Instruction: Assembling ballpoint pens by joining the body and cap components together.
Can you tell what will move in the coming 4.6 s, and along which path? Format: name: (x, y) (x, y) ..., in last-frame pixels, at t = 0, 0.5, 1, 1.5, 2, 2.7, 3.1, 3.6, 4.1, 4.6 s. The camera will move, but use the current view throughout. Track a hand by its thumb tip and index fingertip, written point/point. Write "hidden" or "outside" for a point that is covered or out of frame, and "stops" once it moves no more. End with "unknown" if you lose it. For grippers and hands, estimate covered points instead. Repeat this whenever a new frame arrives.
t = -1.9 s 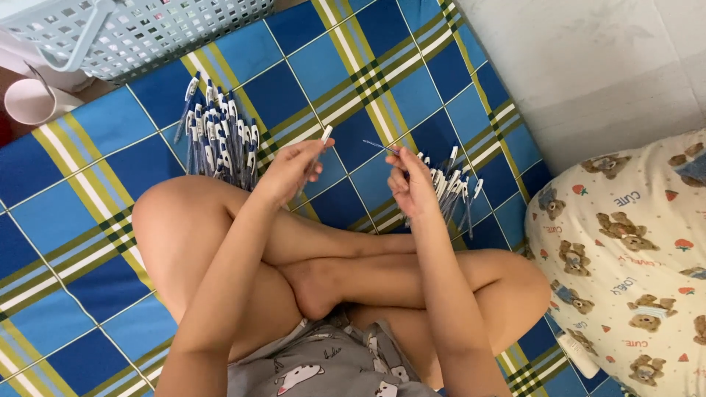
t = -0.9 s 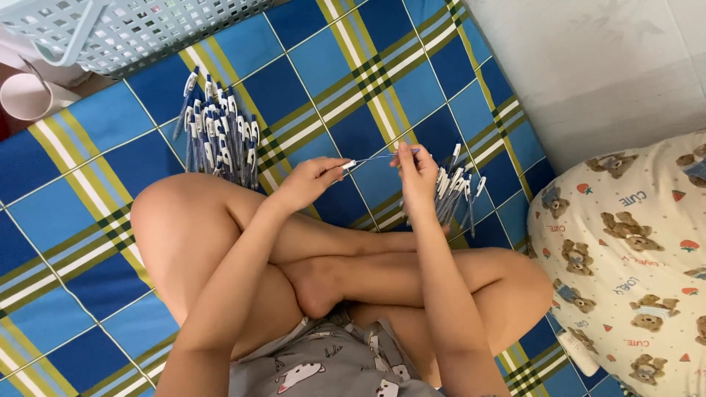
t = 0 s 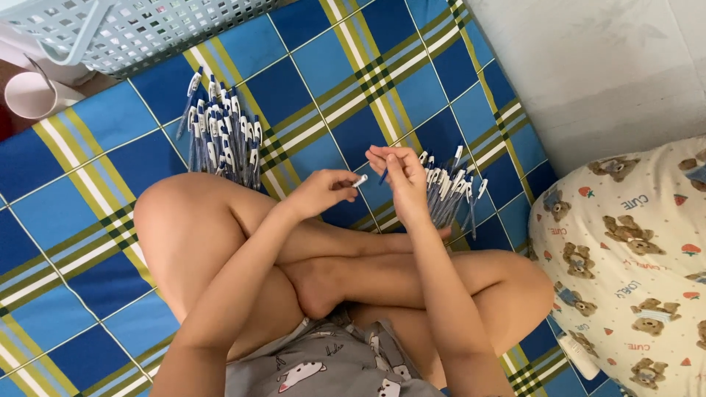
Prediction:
clear ballpoint pen with white clip: (347, 187) (353, 201) (347, 191) (418, 177) (454, 178) hidden hidden hidden hidden hidden
clear ballpoint pen with white clip: hidden hidden hidden hidden (262, 154) (341, 184) (341, 185) (328, 157) (316, 134) (317, 152)
thin blue ink refill: hidden hidden hidden hidden hidden hidden hidden hidden (356, 165) (373, 151)
left hand: (357, 190)/(361, 180) (363, 198)/(371, 191) (358, 194)/(359, 182) (267, 146)/(259, 139) (264, 154)/(250, 148) (352, 186)/(347, 178) (354, 187)/(349, 180) (346, 163)/(345, 164) (339, 145)/(337, 147) (322, 142)/(332, 144)
right hand: (391, 155)/(382, 153) (382, 158)/(372, 155) (362, 171)/(362, 173) (417, 160)/(423, 153) (446, 162)/(459, 157) (359, 169)/(359, 168) (375, 160)/(370, 158) (364, 169)/(355, 174) (368, 172)/(360, 169) (389, 160)/(386, 154)

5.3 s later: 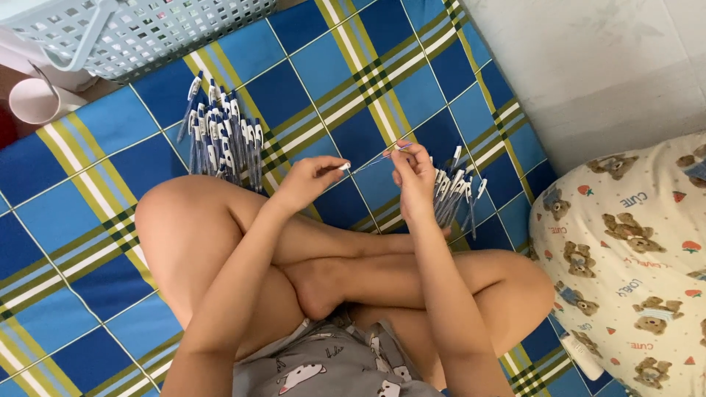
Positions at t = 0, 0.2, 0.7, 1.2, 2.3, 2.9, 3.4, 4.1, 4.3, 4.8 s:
clear ballpoint pen with white clip: (332, 172) (336, 176) (338, 177) (342, 182) (347, 186) (342, 194) (452, 176) hidden hidden hidden
clear ballpoint pen with white clip: hidden hidden hidden hidden hidden hidden (258, 151) (329, 176) (345, 183) (348, 183)
thin blue ink refill: (377, 158) (373, 160) (365, 165) hidden hidden hidden hidden hidden hidden hidden
left hand: (341, 170)/(348, 160) (345, 178)/(352, 167) (348, 179)/(355, 168) (352, 184)/(357, 173) (356, 187)/(360, 177) (353, 184)/(351, 158) (276, 147)/(266, 144) (337, 176)/(335, 158) (351, 190)/(351, 178) (352, 188)/(353, 181)
right hand: (395, 150)/(397, 143) (395, 150)/(398, 146) (373, 158)/(378, 152) (377, 161)/(369, 160) (369, 163)/(361, 161) (349, 177)/(352, 160) (461, 160)/(468, 148) (376, 158)/(376, 156) (360, 164)/(362, 161) (412, 146)/(407, 152)

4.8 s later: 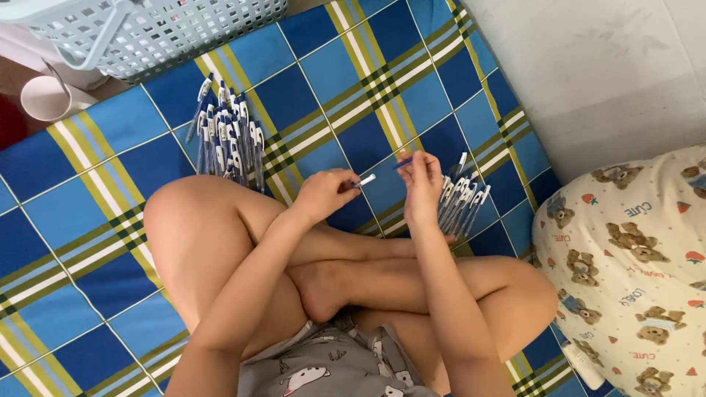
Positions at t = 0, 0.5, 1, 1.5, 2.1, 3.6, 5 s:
clear ballpoint pen with white clip: (353, 186) (353, 151) (321, 129) (325, 167) (338, 173) (352, 193) (396, 183)
thin blue ink refill: hidden hidden (370, 159) (391, 160) (387, 165) hidden hidden
left hand: (357, 192)/(358, 185) (356, 151)/(357, 159) (333, 126)/(332, 133) (327, 160)/(334, 147) (344, 173)/(351, 165) (357, 196)/(363, 185) (305, 163)/(295, 154)
right hand: (418, 152)/(412, 157) (377, 166)/(361, 175) (385, 165)/(382, 161) (410, 155)/(401, 157) (416, 150)/(407, 159) (387, 165)/(381, 163) (409, 162)/(413, 139)

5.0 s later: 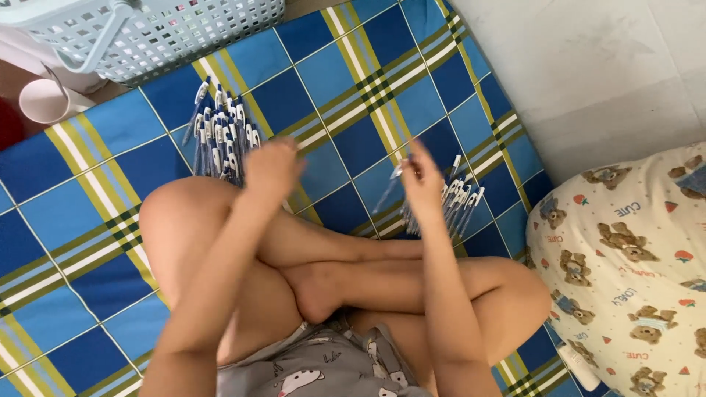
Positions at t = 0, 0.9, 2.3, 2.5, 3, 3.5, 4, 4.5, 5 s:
clear ballpoint pen with white clip: (390, 185) (446, 189) hidden hidden hidden hidden hidden hidden hidden
clear ballpoint pen with white clip: hidden (205, 138) (343, 155) (330, 143) (312, 148) (310, 176) (326, 178) (336, 185) (338, 187)
thin blue ink refill: hidden hidden hidden (359, 168) (371, 157) (370, 170) stops
left hand: (301, 166)/(291, 157) (227, 140)/(217, 138) (358, 162)/(354, 168) (351, 154)/(349, 160) (327, 151)/(324, 129) (324, 154)/(329, 149) (340, 178)/(341, 164) (346, 190)/(351, 177) (348, 191)/(356, 178)
right hand: (404, 165)/(408, 142) (440, 162)/(444, 155) (371, 168)/(359, 177) (372, 169)/(361, 172) (388, 166)/(382, 162) (396, 161)/(390, 159) (403, 156)/(399, 153) (400, 156)/(398, 151) (394, 160)/(392, 154)

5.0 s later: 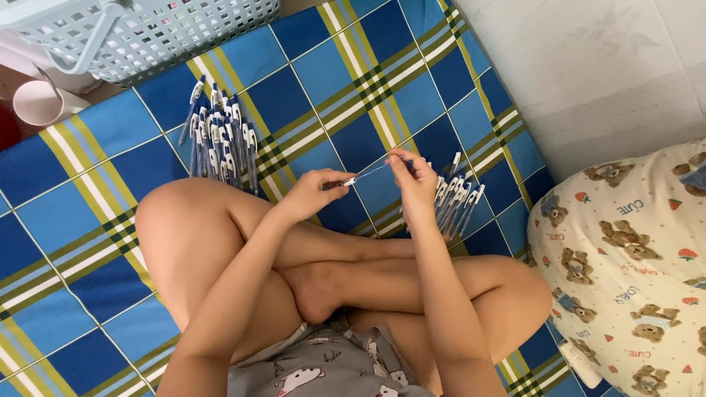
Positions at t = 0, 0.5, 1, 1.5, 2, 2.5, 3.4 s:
clear ballpoint pen with white clip: (336, 184) (341, 189) (344, 194) (343, 189) (415, 184) (453, 180) hidden
clear ballpoint pen with white clip: hidden hidden hidden hidden hidden (201, 150) (350, 184)
left hand: (347, 188)/(355, 176) (350, 193)/(356, 180) (354, 199)/(360, 185) (354, 194)/(356, 178) (264, 152)/(256, 142) (224, 160)/(218, 158) (357, 187)/(360, 171)
right hand: (394, 156)/(391, 150) (386, 164)/(378, 161) (375, 168)/(377, 164) (358, 174)/(363, 174) (419, 164)/(425, 146) (453, 169)/(474, 159) (375, 164)/(366, 163)

